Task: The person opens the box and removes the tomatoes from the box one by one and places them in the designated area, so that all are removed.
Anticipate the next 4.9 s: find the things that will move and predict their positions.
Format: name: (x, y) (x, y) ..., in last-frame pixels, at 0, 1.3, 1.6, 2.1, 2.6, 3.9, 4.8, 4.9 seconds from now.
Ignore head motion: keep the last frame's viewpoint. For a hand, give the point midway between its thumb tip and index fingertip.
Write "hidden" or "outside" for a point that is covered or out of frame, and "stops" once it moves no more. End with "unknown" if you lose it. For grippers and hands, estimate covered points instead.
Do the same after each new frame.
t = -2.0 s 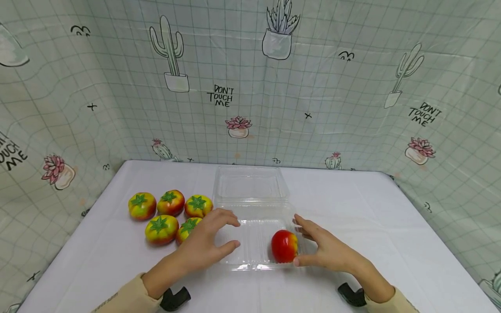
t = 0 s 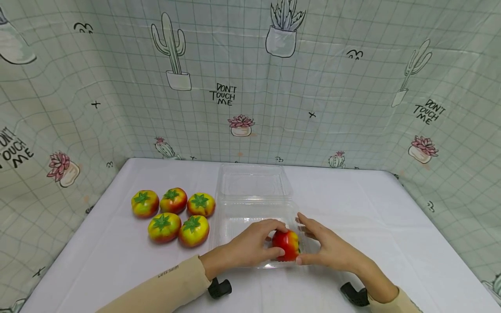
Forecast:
red and yellow tomato: (287, 245) (279, 248) (278, 247) (275, 248) (272, 250) (239, 232) (183, 217) (178, 217)
left hand: (287, 240) (281, 242) (281, 240) (279, 246) (279, 246) (245, 226) (191, 213) (186, 213)

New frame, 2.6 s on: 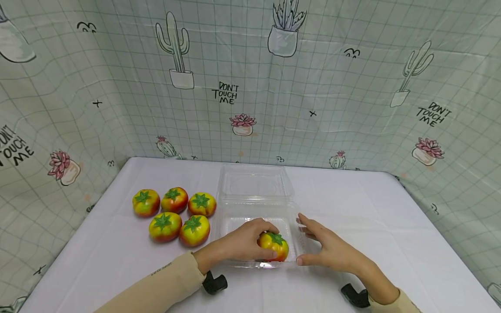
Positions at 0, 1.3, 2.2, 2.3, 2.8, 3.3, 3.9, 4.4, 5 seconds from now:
red and yellow tomato: (273, 247) (240, 226) (184, 210) (180, 210) (156, 208) (141, 208) (133, 215) (133, 221) (132, 227)
left hand: (280, 243) (246, 221) (193, 206) (187, 206) (163, 205) (149, 205) (139, 210) (138, 217) (138, 223)

